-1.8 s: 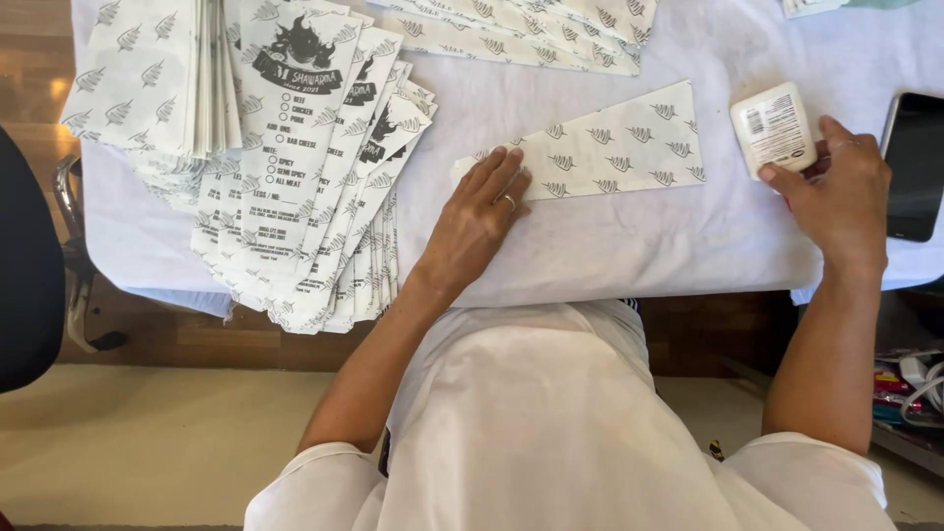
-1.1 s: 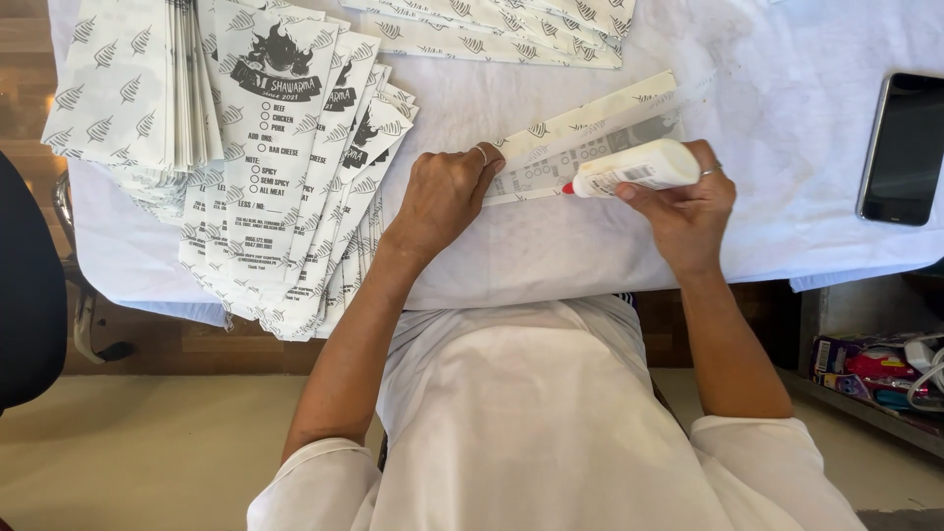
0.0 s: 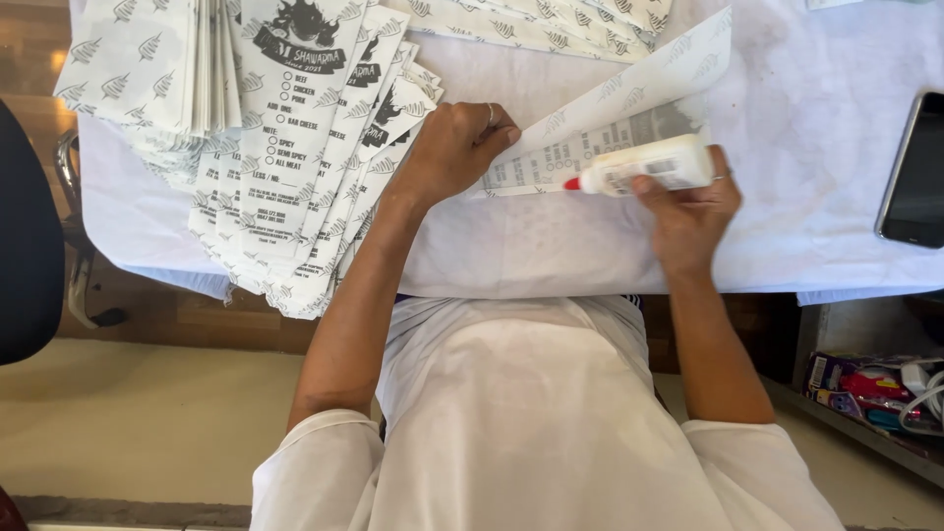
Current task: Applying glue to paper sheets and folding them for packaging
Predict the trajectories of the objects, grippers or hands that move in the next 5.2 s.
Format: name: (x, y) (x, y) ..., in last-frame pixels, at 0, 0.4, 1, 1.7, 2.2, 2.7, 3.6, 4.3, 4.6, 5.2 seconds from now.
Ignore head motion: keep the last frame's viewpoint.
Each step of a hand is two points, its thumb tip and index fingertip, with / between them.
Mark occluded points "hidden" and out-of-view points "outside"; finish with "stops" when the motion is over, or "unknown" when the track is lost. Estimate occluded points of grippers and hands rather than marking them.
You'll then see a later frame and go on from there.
white glue bottle with red tip: (649, 168) (535, 169) (798, 122) (800, 137) (800, 137) (800, 137) (862, 139) (681, 169) (810, 153) (623, 169)
printed paper shawarma wrapper: (593, 139) (602, 134) (602, 143) (589, 145) (578, 198) (543, 32) stops
printed paper shawarma wrapper: (291, 115) (291, 115) (291, 115) (291, 115) (291, 115) (333, 133) (583, 151) (580, 149) (581, 150) (564, 149)
left hand: (511, 133)/(506, 146) (509, 133)/(499, 154) (527, 216)/(535, 186) (473, 219)/(466, 205) (566, 285)/(555, 220) (274, 154)/(279, 155) (529, 202)/(526, 187) (504, 160)/(498, 169) (505, 155)/(498, 166) (502, 144)/(498, 161)
right hand: (634, 175)/(667, 151) (522, 183)/(549, 162) (808, 128)/(864, 85) (662, 214)/(709, 154) (610, 47)/outside (657, 90)/(613, 68) (818, 151)/(859, 130) (667, 179)/(704, 162) (803, 155)/(841, 145) (613, 183)/(643, 158)

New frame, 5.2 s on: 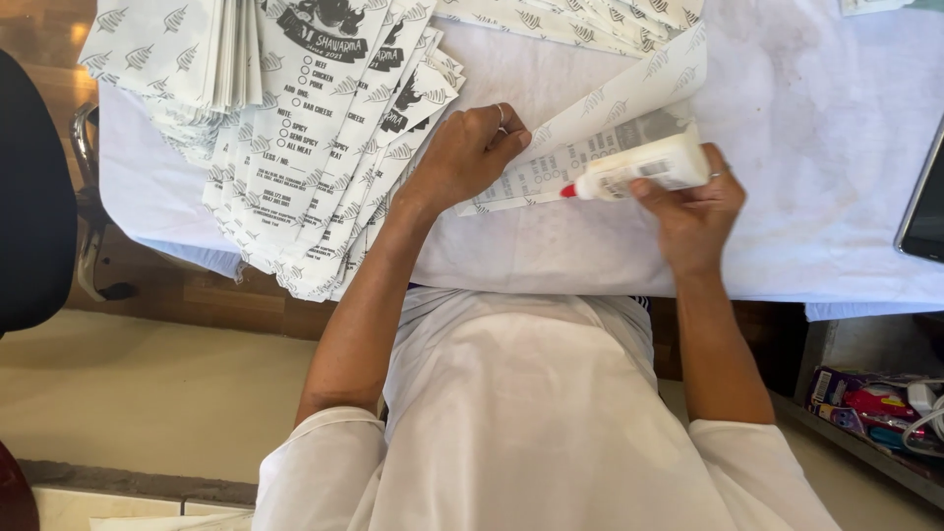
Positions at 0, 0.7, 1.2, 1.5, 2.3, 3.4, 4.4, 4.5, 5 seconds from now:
white glue bottle with red tip: (643, 167) (691, 137) (811, 157) (811, 157) (811, 157) (811, 157) (808, 169) (748, 171) (817, 155)
printed paper shawarma wrapper: (583, 145) (574, 149) (586, 151) (582, 153) (584, 150) (572, 7) stops
printed paper shawarma wrapper: (302, 103) (302, 103) (302, 103) (302, 103) (302, 103) (598, 125) (615, 129) stops
printed paper shawarma wrapper: hidden hidden hidden hidden hidden (320, 89) (297, 97) stops
left hand: (521, 135)/(516, 152) (521, 170)/(533, 159) (538, 236)/(550, 185) (495, 262)/(488, 202) (560, 238)/(555, 185) (309, 163)/(311, 92) (523, 161)/(527, 153) (512, 146)/(511, 156) (521, 136)/(506, 143)
right hand: (632, 180)/(664, 157) (701, 137)/(728, 117) (623, 186)/(645, 138) (614, 243)/(659, 163) (668, 199)/(703, 153) (685, 157)/(649, 151) (785, 178)/(847, 162) (726, 182)/(786, 168) (791, 154)/(849, 151)

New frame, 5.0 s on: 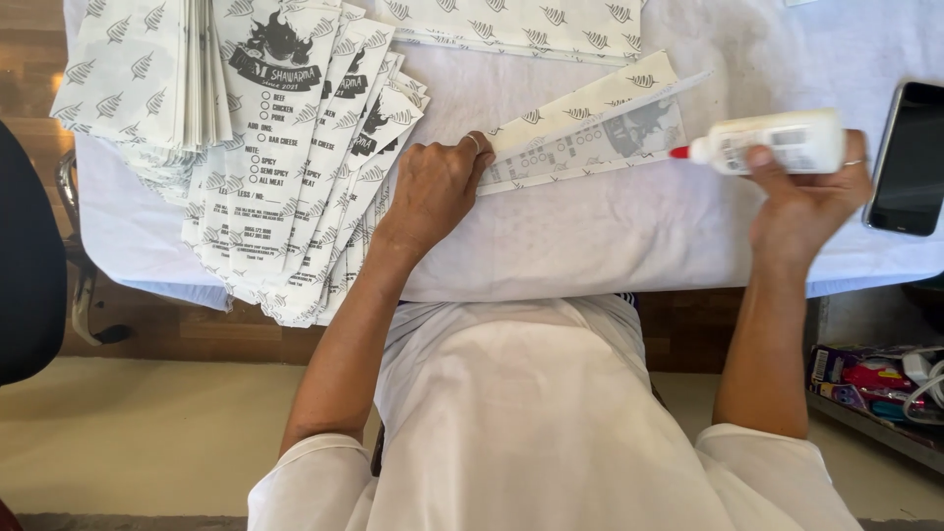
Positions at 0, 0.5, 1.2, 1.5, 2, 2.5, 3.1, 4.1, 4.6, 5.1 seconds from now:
white glue bottle with red tip: (769, 145) (741, 140) (508, 169) (719, 126) (762, 141) stops
printed paper shawarma wrapper: (575, 136) (575, 136) (579, 122) (560, 135) (554, 134) (551, 135) (556, 131) (563, 136) stops
left hand: (485, 150)/(472, 158) (479, 144)/(472, 155) (472, 143)/(467, 155) (470, 193)/(474, 174) (469, 181)/(465, 187) (463, 183)/(464, 186) (493, 170)/(476, 175) (451, 193)/(461, 134) (551, 216)/(529, 156) (555, 226)/(531, 153)
right hand: (745, 145)/(798, 138) (725, 142)/(773, 139) (496, 183)/(523, 156) (718, 113)/(764, 95) (625, 157)/(616, 160) (623, 159)/(618, 159) (599, 150)/(614, 156) (593, 182)/(663, 38) (605, 133)/(671, 54) (626, 226)/(694, 149)

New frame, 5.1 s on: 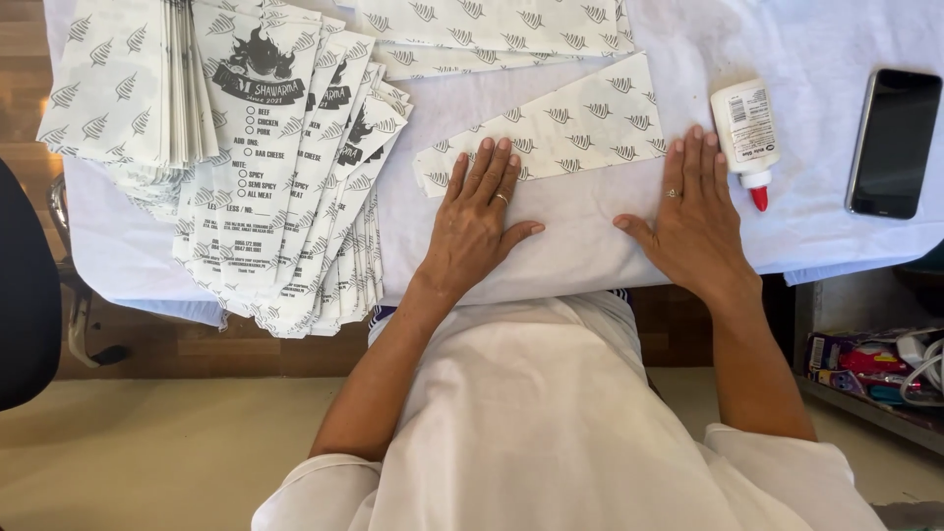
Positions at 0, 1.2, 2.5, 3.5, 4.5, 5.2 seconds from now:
white glue bottle with red tip: (746, 133) (746, 133) (723, 113) (537, 160) (742, 136) (742, 136)
printed paper shawarma wrapper: (552, 133) (509, 18) hidden hidden hidden hidden
printed paper shawarma wrapper: (254, 145) (568, 135) (570, 121) (571, 107) (548, 138) (550, 139)
left hand: (546, 225)/(518, 155) (399, 168)/(389, 146) (481, 149)/(473, 161) (474, 142)/(471, 153) (463, 194)/(460, 196) (454, 199)/(459, 204)
right hand: (615, 222)/(677, 143) (662, 154)/(629, 150) (699, 120)/(749, 107) (524, 174)/(557, 151) (631, 159)/(627, 157) (633, 154)/(634, 161)

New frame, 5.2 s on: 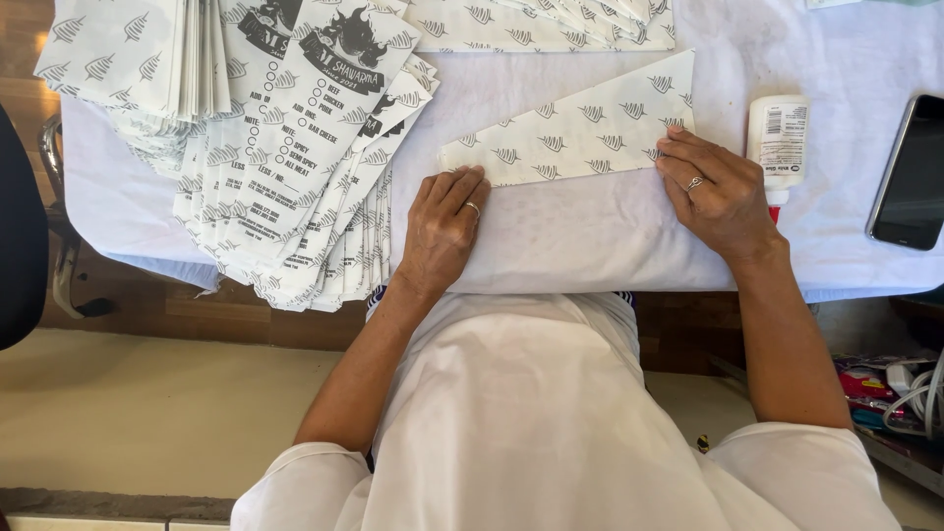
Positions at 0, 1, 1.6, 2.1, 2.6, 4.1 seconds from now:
printed paper shawarma wrapper: (578, 133) (570, 137) (575, 140) (566, 144) (583, 134) outside
left hand: (472, 185)/(477, 191) (510, 211)/(508, 182) (532, 151)/(543, 144) (474, 174)/(482, 134) (522, 168)/(533, 129) (265, 136)/(238, 124)
right hand: (663, 157)/(663, 164) (573, 167)/(569, 145) (611, 172)/(635, 70) (562, 190)/(607, 75) (622, 132)/(701, 38) (650, 62)/(625, 31)

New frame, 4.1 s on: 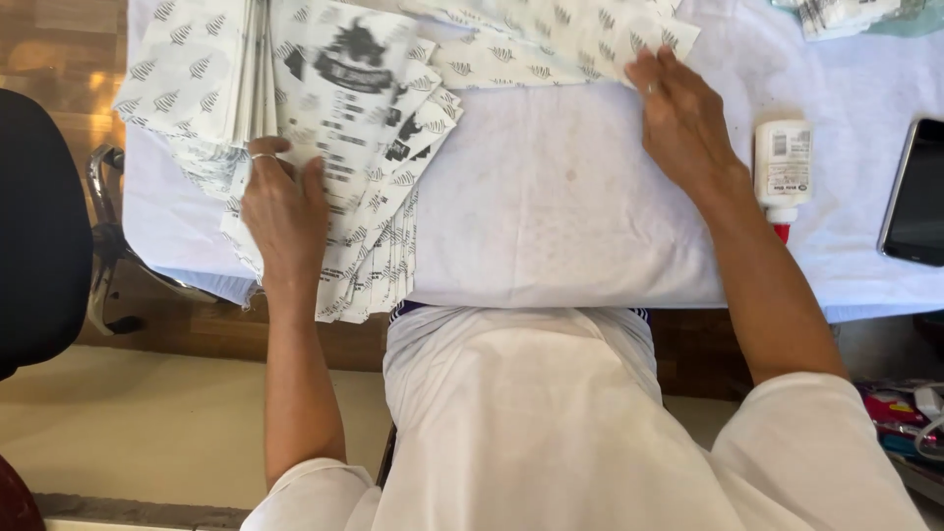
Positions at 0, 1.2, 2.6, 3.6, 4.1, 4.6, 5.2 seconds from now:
white glue bottle with red tip: (783, 170) (750, 187) (644, 183) (788, 156) (795, 174) stops
printed paper shawarma wrapper: (575, 30) (574, 48) (574, 48) hidden hidden hidden hidden
printed paper shawarma wrapper: (339, 136) (626, 158) (603, 159) (615, 158) (608, 164) (605, 163) (589, 207)
left hand: (309, 160)/(288, 149) (536, 180)/(530, 190) (528, 162)/(524, 167) (530, 226)/(548, 205) (499, 244)/(519, 215) (594, 255)/(586, 183) (569, 299)/(566, 234)
right hand: (660, 93)/(636, 65) (722, 202)/(779, 180) (625, 194)/(664, 179) (785, 155)/(799, 126) (650, 235)/(695, 170) (632, 198)/(658, 147) (658, 100)/(693, 56)

